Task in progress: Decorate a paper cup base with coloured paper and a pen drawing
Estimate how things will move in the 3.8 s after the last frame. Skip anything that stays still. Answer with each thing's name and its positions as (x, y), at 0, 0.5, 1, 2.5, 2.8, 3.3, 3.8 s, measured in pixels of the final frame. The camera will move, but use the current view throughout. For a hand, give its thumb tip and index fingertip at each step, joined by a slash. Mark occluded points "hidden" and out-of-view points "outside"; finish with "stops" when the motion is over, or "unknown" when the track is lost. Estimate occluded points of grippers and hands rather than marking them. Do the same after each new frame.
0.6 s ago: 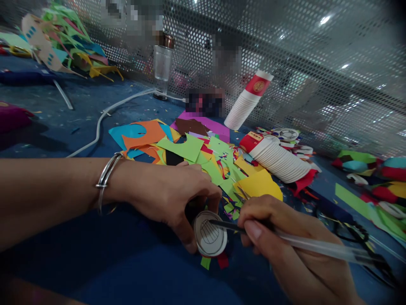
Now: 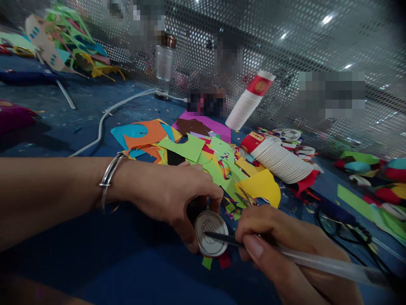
clear pen with black tip: (295, 256) (296, 244) (300, 242) (301, 241) (301, 246) (297, 256) (299, 245)
right hand: (246, 231)/(242, 250) (251, 218)/(244, 238) (256, 216)/(245, 234) (252, 217)/(248, 238) (255, 218)/(247, 239) (247, 233)/(238, 250) (254, 219)/(248, 241)

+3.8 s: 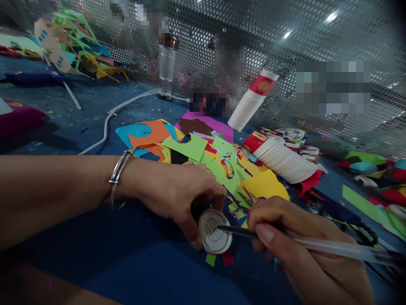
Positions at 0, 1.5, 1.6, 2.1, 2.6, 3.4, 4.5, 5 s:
clear pen with black tip: (303, 242) (309, 241) (309, 241) (312, 242) (310, 251) (309, 237) (311, 238) (322, 224)
right hand: (257, 218)/(251, 239) (259, 217)/(254, 239) (259, 217)/(256, 240) (262, 218)/(258, 240) (252, 226)/(250, 249) (260, 219)/(260, 241) (262, 216)/(259, 239) (272, 210)/(271, 222)

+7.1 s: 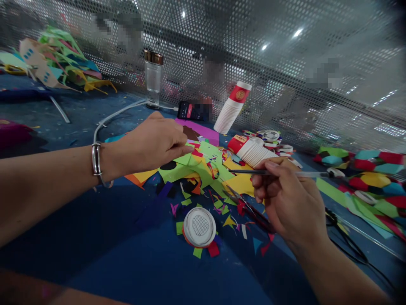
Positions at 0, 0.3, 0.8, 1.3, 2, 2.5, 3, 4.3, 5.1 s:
clear pen with black tip: (285, 173) (286, 173) (288, 173) (276, 194) (255, 210) (258, 211) (263, 214) (269, 218) (264, 225)
left hand: (189, 149)/(169, 154) (184, 150)/(170, 151) (190, 156)/(179, 157) (184, 252)/(201, 202) (190, 249)/(200, 209) (189, 247)/(198, 211) (190, 243)/(198, 213) (190, 246)/(196, 211) (189, 247)/(197, 213)
right hand: (264, 162)/(261, 168) (265, 161)/(262, 168) (269, 159)/(261, 166) (246, 184)/(242, 188) (227, 203)/(221, 215) (232, 202)/(225, 213) (231, 205)/(227, 217) (234, 208)/(232, 226) (229, 217)/(228, 238)

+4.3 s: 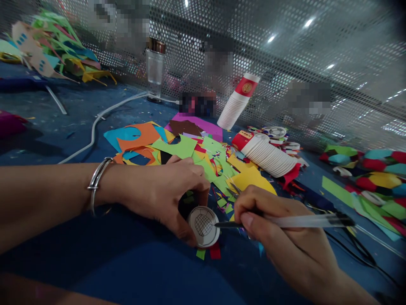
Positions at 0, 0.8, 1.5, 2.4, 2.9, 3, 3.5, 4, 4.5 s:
clear pen with black tip: (282, 222) (277, 230) (274, 226) (269, 218) (259, 217) (255, 219) (271, 211) (266, 213) (268, 215)
left hand: (193, 247)/(199, 209) (192, 248)/(200, 212) (194, 246)/(198, 211) (194, 243)/(200, 211) (192, 238)/(200, 213) (192, 237)/(200, 213) (190, 243)/(201, 211) (189, 242)/(200, 211) (187, 240)/(201, 210)
right hand: (242, 209)/(240, 229) (237, 219)/(236, 242) (234, 214)/(229, 233) (230, 207)/(224, 223) (224, 206)/(218, 220) (221, 206)/(215, 219) (236, 199)/(229, 212) (233, 199)/(226, 215) (232, 201)/(226, 215)

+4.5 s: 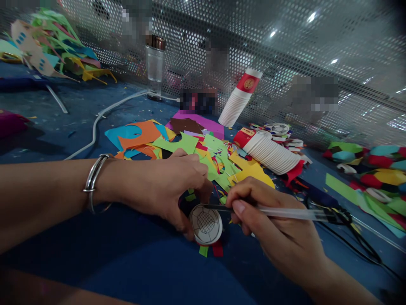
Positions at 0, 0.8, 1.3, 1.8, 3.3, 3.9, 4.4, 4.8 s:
clear pen with black tip: (271, 212) (270, 218) (272, 223) (266, 221) (274, 224) (275, 224) stops
right hand: (235, 199)/(228, 212) (235, 202)/(229, 218) (233, 204)/(228, 220) (229, 203)/(225, 217) (237, 206)/(230, 221) (238, 207)/(232, 222) stops

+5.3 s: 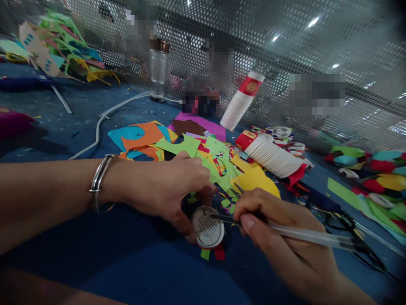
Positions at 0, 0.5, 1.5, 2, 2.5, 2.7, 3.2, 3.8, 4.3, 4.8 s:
clear pen with black tip: (280, 230) (277, 224) (278, 222) (275, 221) (271, 224) (270, 228) (269, 235) (290, 230) (282, 228) (281, 227)
left hand: (193, 243)/(204, 212) (194, 244)/(205, 212) (193, 242)/(205, 211) (193, 240)/(206, 211) (194, 243)/(205, 211) (194, 243)/(204, 212) (194, 246)/(201, 213) (195, 250)/(201, 215) stops
right hand: (244, 208)/(236, 223) (241, 207)/(235, 221) (239, 207)/(233, 221) (239, 206)/(234, 220) (237, 207)/(231, 219) (236, 209)/(229, 220) (234, 214)/(227, 226) (249, 208)/(241, 221) (243, 208)/(237, 223) (244, 210)/(238, 225)

